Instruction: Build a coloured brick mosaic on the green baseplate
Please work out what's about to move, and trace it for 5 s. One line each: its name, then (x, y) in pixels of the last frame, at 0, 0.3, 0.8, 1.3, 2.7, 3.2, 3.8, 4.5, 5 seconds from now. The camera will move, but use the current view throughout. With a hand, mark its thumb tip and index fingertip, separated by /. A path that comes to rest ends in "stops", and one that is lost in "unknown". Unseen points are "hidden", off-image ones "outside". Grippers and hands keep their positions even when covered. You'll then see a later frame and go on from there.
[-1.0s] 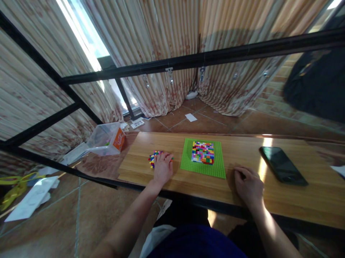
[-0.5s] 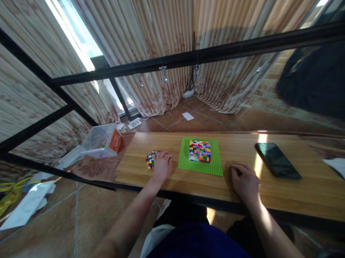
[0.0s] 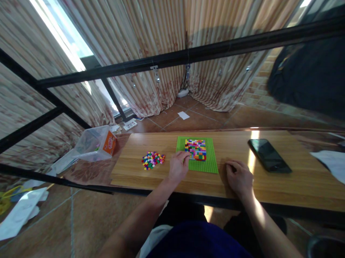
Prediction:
small green brick: (190, 153) hidden hidden hidden (190, 168) (196, 161) (193, 154) hidden hidden
left hand: (189, 157)/(193, 156) (195, 154)/(197, 156) (194, 156)/(197, 155) (192, 162)/(196, 154) (189, 170)/(190, 161) (189, 164)/(189, 155) (186, 165)/(185, 152) (186, 166)/(187, 153) (186, 168)/(186, 155)
right hand: (228, 164)/(225, 164) (228, 165)/(225, 164) (228, 165)/(225, 164) (228, 165)/(225, 164) (190, 170)/(189, 168) (198, 161)/(196, 161) (195, 154)/(193, 154) (195, 158)/(192, 157) (203, 156)/(200, 152)

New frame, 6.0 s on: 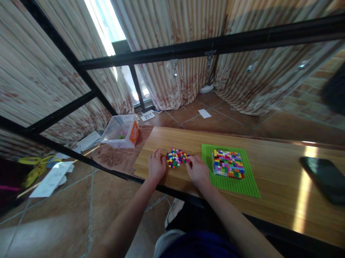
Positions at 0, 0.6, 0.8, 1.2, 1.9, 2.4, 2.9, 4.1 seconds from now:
small red brick: (187, 161) (189, 161) (195, 164) (239, 174) (228, 165) (228, 165) hidden hidden
right hand: (189, 162)/(186, 161) (192, 165)/(186, 162) (200, 169)/(194, 166) (240, 177)/(237, 173) (233, 171)/(227, 166) (232, 168)/(228, 165) (235, 175)/(228, 169) (189, 163)/(188, 164)

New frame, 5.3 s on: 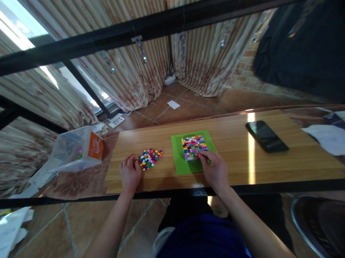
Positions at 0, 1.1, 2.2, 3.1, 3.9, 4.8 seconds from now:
right hand: (201, 155)/(198, 154) (202, 154)/(199, 151) (200, 153)/(202, 148) (202, 153)/(203, 150) (171, 161)/(165, 158) (163, 155)/(161, 155)

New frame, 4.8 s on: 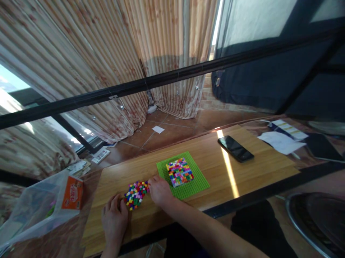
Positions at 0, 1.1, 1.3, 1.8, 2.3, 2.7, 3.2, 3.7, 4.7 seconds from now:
right hand: (150, 187)/(149, 187) (189, 186)/(184, 186) (189, 187)/(185, 186) (189, 188)/(185, 188) (190, 187)/(185, 187) (190, 183)/(186, 182) (188, 179)/(184, 177) stops

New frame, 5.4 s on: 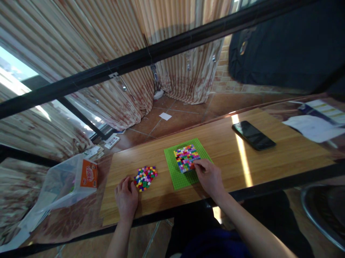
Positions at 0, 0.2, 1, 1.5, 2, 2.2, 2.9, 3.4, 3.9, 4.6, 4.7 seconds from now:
small pink brick: hidden hidden hidden hidden hidden hidden hidden (166, 182) (197, 168) (196, 163) (196, 163)
right hand: (196, 165)/(192, 165) (196, 165)/(191, 166) (195, 165)/(191, 167) (197, 166)/(192, 166) (185, 180)/(180, 180) (172, 193)/(166, 196) (156, 176)/(157, 174) (168, 184)/(164, 186) (199, 171)/(196, 170) (198, 164)/(194, 163) (198, 164)/(194, 163)

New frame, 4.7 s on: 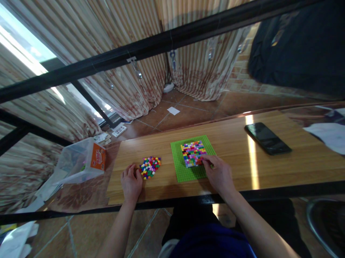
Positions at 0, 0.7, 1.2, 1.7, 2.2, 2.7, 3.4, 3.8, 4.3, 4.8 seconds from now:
right hand: (205, 160)/(200, 158) (206, 161)/(200, 161) (205, 163)/(199, 161) (198, 174)/(192, 170) (158, 181)/(154, 183) (152, 178)/(153, 179) (158, 181)/(157, 184) (171, 183)/(165, 181) (200, 174)/(197, 171) (207, 161)/(204, 160)

